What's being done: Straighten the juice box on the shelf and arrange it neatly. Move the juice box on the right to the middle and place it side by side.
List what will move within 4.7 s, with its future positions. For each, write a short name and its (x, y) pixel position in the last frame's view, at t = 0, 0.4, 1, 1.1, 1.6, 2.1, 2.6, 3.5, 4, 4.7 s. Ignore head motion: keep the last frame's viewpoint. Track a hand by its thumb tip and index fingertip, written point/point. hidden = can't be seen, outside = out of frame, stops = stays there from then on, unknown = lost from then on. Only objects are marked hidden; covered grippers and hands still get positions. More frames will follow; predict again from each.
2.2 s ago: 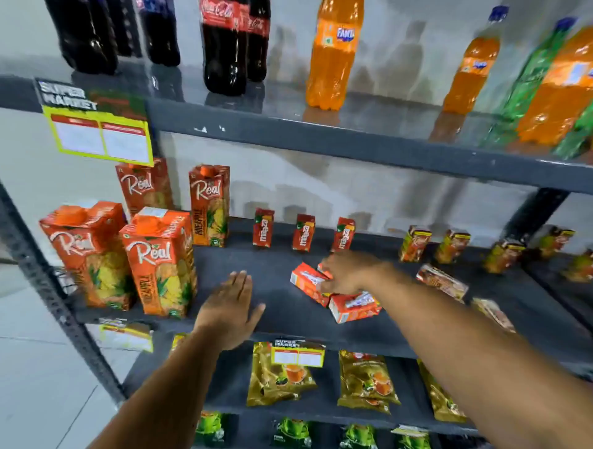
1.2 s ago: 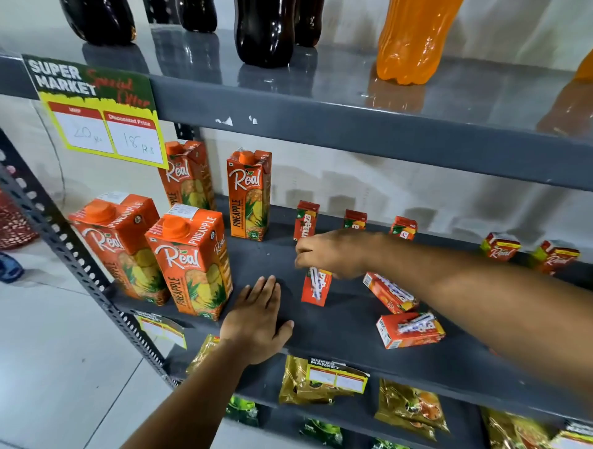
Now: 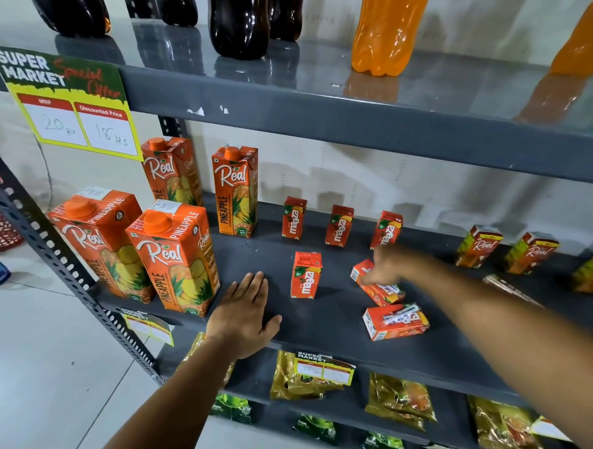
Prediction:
small red Maaza juice box: (377, 282) (369, 275) (363, 283) stops
small red Maaza juice box: (396, 321) (396, 321) (396, 321) (396, 321) (396, 321) (407, 306) (420, 297) (420, 291) stops
left hand: (278, 313)/(264, 273) (278, 312)/(264, 275) (278, 313)/(263, 275) (278, 313)/(263, 275) (278, 313)/(262, 276) (277, 312)/(262, 275) (277, 312)/(262, 274) (290, 329)/(279, 296) (464, 362)/(440, 325) (472, 366)/(443, 325)
right hand: (358, 283)/(380, 266) (385, 282)/(375, 260) (373, 276)/(350, 257) (364, 276)/(360, 249) (363, 271)/(375, 246) (430, 299)/(409, 284) (428, 289)/(407, 269) (507, 259)/(529, 255) (532, 321)/(532, 305) (500, 302)/(512, 292)

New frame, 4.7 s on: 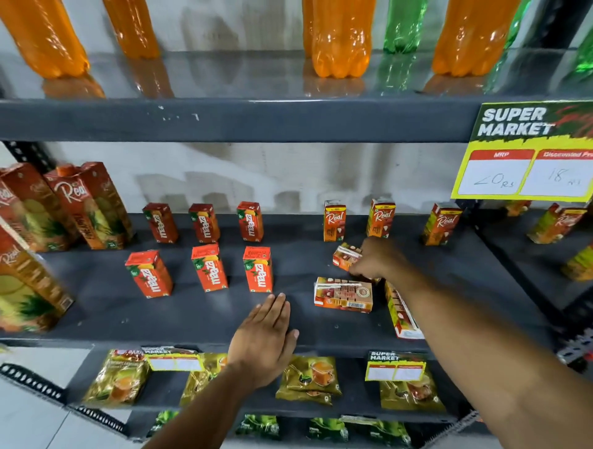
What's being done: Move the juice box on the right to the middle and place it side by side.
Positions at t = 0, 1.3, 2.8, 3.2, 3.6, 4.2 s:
small orange Real juice box: (403, 313) (403, 313) (409, 270) (406, 271) (409, 267) (409, 267)
small orange Real juice box: (343, 294) (343, 294) (343, 294) (343, 294) (337, 293) (405, 328)
left hand: (295, 329)/(286, 297) (295, 328)/(285, 299) (295, 328)/(285, 299) (294, 328)/(285, 302) (295, 329)/(285, 302) (336, 322)/(323, 296)
right hand: (345, 267)/(360, 256) (379, 246)/(354, 216) (400, 263)/(403, 243) (382, 244)/(423, 250) (341, 314)/(344, 278) (424, 352)/(419, 324)

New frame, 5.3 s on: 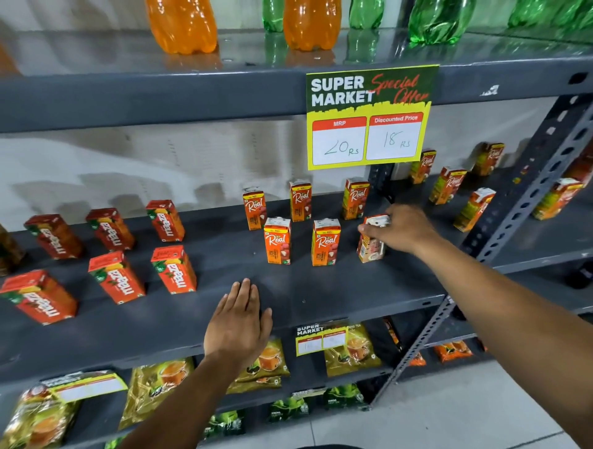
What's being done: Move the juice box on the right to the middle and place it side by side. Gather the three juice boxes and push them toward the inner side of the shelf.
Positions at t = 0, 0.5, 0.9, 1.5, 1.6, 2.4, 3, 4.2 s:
small orange Real juice box: (277, 241) (277, 241) (277, 241) (297, 243) (298, 243) (300, 247) (327, 286) (325, 287)
small orange Real juice box: (325, 243) (325, 243) (325, 243) (322, 243) (323, 242) (325, 246) (356, 283) (355, 282)
small orange Real juice box: (372, 238) (369, 234) (372, 229) (348, 241) (349, 240) (350, 241) (383, 276) (381, 275)
left hand: (267, 305)/(252, 280) (266, 306)/(252, 281) (279, 288)/(248, 256) (309, 265)/(294, 242) (311, 265)/(297, 240) (317, 271)/(304, 242) (346, 310)/(324, 281) (346, 322)/(313, 264)
right hand: (361, 228)/(382, 222) (380, 222)/(354, 212) (373, 238)/(382, 196) (342, 255)/(339, 229) (342, 254)/(340, 229) (332, 268)/(335, 237) (362, 309)/(362, 285) (381, 313)/(388, 240)

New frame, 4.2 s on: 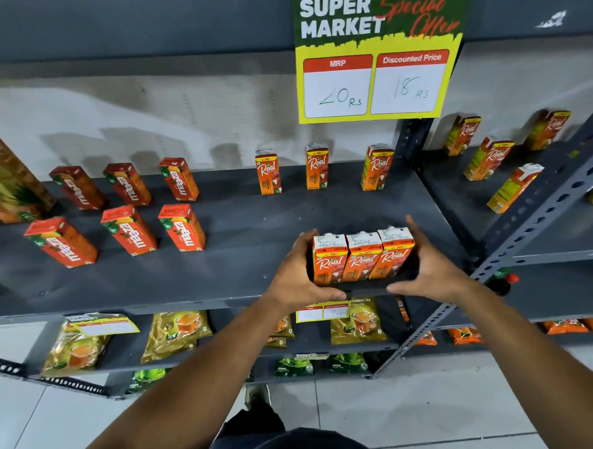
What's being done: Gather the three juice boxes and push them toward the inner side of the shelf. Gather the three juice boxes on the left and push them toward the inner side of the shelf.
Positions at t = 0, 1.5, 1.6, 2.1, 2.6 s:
small red Maaza juice box: (61, 243) (64, 240) (73, 243) (115, 237) (95, 257)
small red Maaza juice box: (130, 231) (130, 231) (130, 231) (131, 228) (111, 256)
small red Maaza juice box: (183, 228) (193, 219) (187, 216) (162, 219) (149, 256)
left hand: (346, 296)/(319, 235) (92, 259)/(63, 230) (103, 259)/(73, 237) (129, 253)/(111, 229) (106, 280)/(110, 248)
right hand: (387, 291)/(405, 215) (183, 241)/(186, 224) (183, 239)/(179, 221) (164, 251)/(153, 229) (124, 287)/(136, 262)

